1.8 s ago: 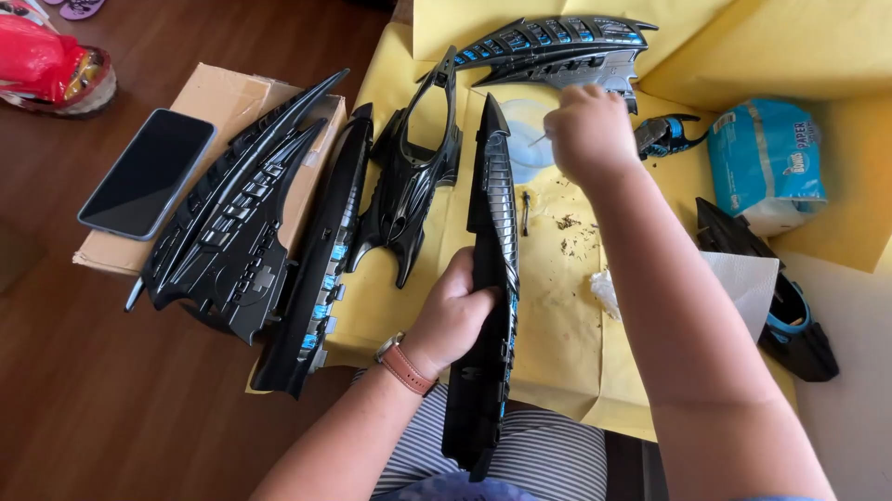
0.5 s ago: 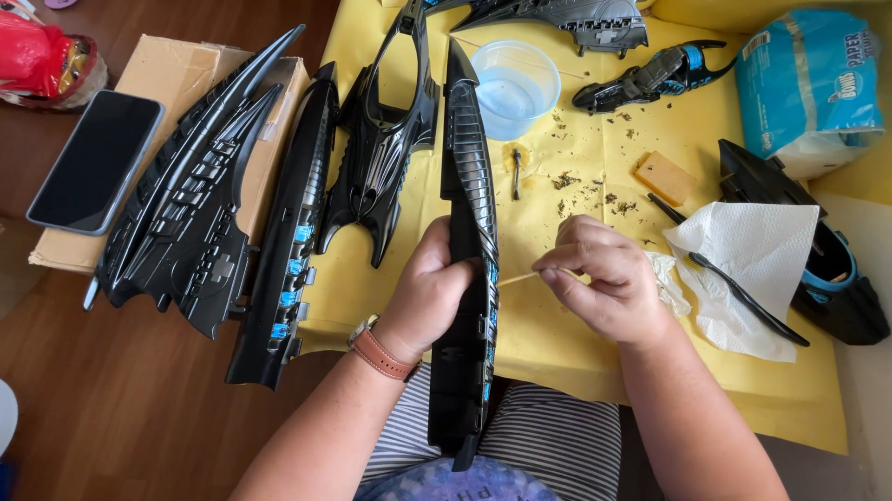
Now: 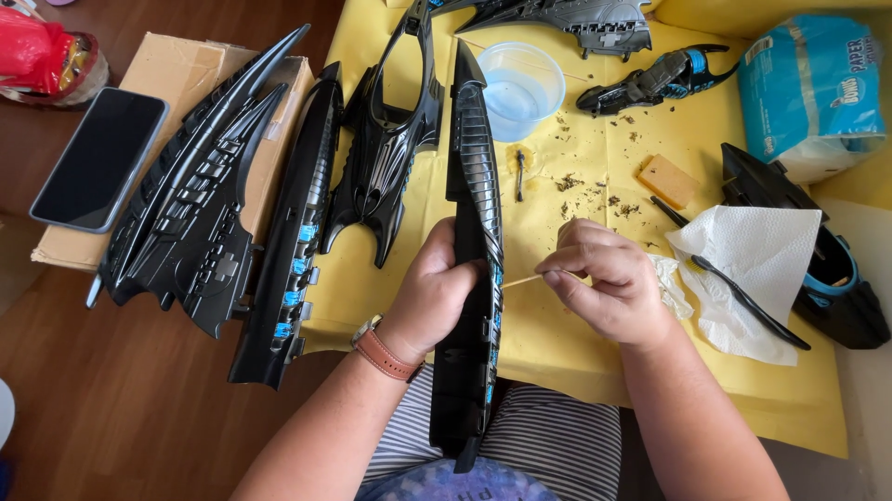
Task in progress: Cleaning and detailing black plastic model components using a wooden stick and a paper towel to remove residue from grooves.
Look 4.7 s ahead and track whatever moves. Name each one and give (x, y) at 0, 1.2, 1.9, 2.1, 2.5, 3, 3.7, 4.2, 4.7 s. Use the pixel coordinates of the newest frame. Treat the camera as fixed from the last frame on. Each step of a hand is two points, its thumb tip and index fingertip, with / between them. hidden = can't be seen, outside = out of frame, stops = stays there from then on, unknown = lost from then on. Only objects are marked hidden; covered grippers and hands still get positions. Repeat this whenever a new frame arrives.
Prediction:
thin wooden stick: (541, 276) (544, 87) (546, 275) (538, 273) (529, 284) (531, 286) (638, 253) (556, 304) (551, 308)
left hand: (485, 269)/(487, 242) (473, 256)/(474, 234) (471, 253)/(472, 230) (472, 251)/(473, 231) (474, 253)/(473, 229) (475, 254)/(474, 231) (482, 260)/(485, 232) stops
right hand: (543, 271)/(542, 276) (581, 83)/(559, 93) (557, 271)/(549, 268) (552, 272)/(541, 268) (549, 284)/(533, 282) (547, 285)/(533, 281) (627, 272)/(608, 270) (534, 290)/(530, 285) (535, 289)/(525, 286)

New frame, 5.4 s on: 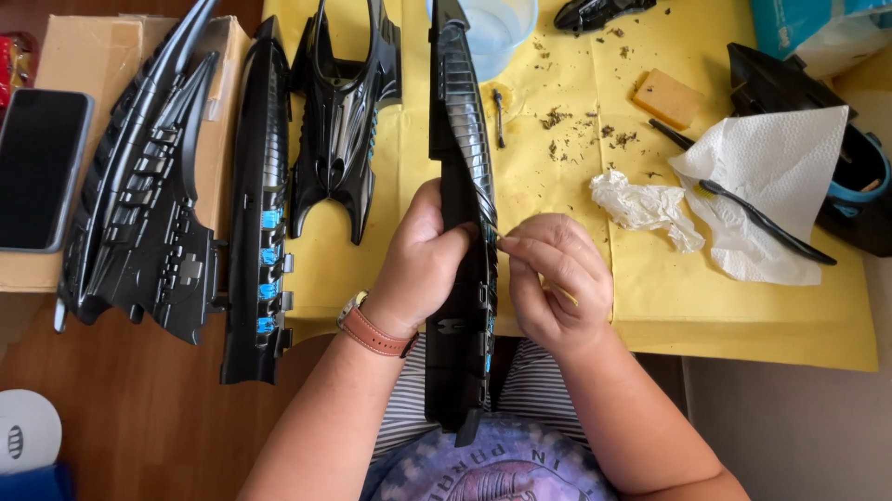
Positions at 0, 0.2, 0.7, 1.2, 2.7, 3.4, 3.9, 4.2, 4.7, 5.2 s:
thin wooden stick: (537, 269) (538, 269) (540, 265) (545, 264) (564, 245) (558, 251) (552, 265) (552, 261) stops
right hand: (517, 248)/(503, 245) (518, 249)/(504, 246) (521, 246)/(509, 244) (525, 249)/(510, 250) (538, 239)/(528, 246) (536, 241)/(523, 243) (532, 244)/(517, 250) (531, 242)/(517, 244) (538, 247)/(523, 248) (524, 255)/(530, 251)

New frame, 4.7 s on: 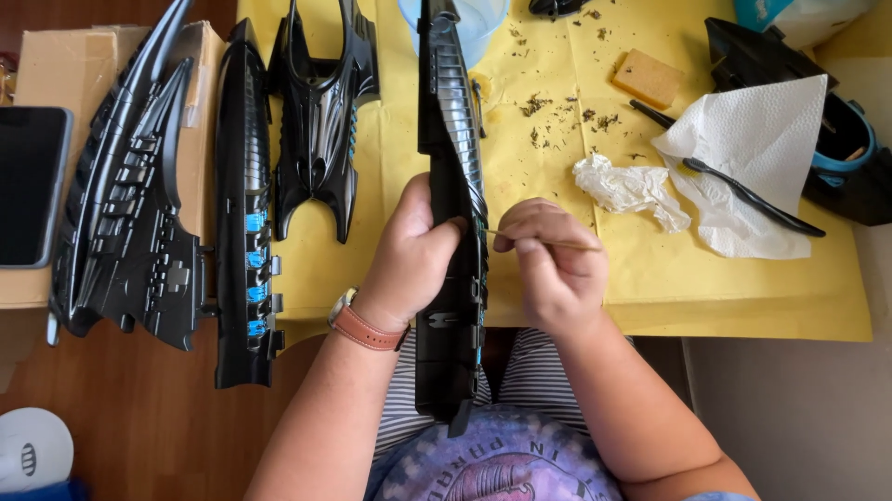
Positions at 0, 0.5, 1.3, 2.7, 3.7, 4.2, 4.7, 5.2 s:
right hand: (522, 234)/(507, 236) (509, 243)/(515, 239) (504, 237)/(512, 238) (510, 235)/(517, 237) (512, 238)/(521, 240) (518, 236)/(527, 238) (512, 239)/(523, 243) (513, 239)/(519, 241)

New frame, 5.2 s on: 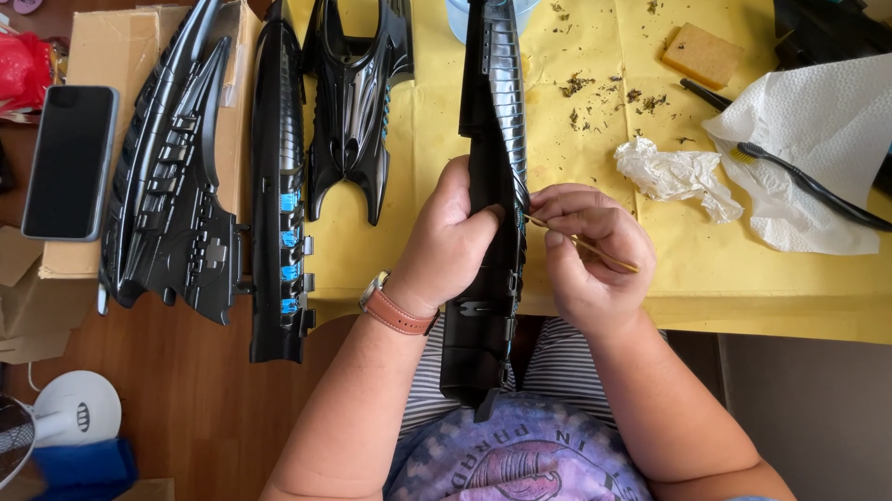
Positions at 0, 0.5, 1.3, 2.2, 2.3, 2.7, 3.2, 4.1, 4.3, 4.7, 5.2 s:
thin wooden stick: (581, 244) (606, 223) (590, 231) (577, 249) (576, 248) (583, 244) (586, 242) (589, 244) (587, 243) (589, 246) (575, 253)
right hand: (547, 225)/(553, 227) (582, 213)/(582, 216) (607, 245)/(580, 232) (563, 244)/(554, 238) (561, 243)/(551, 240) (568, 228)/(559, 232) (570, 228)/(560, 232) (572, 231)/(561, 236) (570, 229)/(559, 233) (575, 230)/(561, 237) (564, 232)/(552, 240)

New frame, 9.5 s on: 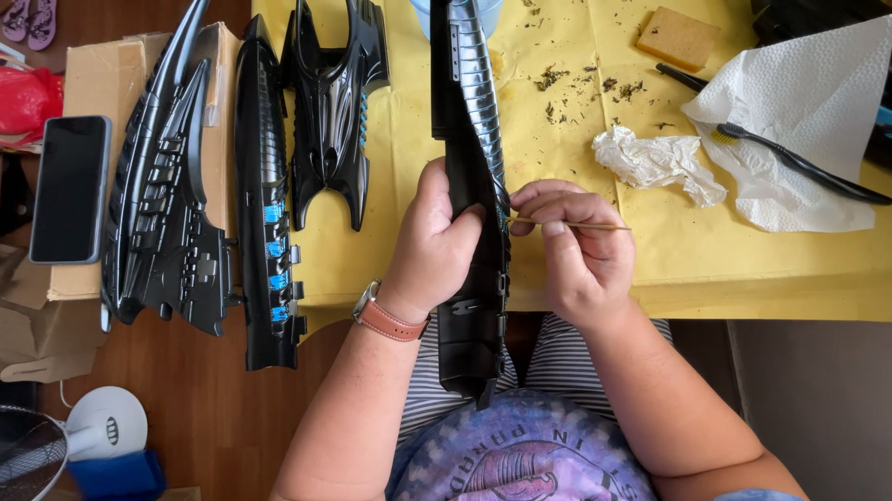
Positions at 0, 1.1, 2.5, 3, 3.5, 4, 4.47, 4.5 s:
long black ribbed model part with blue accents: (475, 184) (478, 185) (487, 186) (493, 187) stops
thin wooden stick: (569, 224) (572, 223) (570, 248) (565, 249) (572, 253) stops
left hand: (479, 207)/(481, 169) (476, 211)/(480, 170) (493, 204)/(499, 143) (495, 206)/(506, 144) (497, 207)/(509, 143) (504, 204)/(511, 143) stops
right hand: (550, 219)/(535, 227) (551, 219)/(539, 228) (548, 248)/(536, 238) (547, 241)/(529, 236) stops

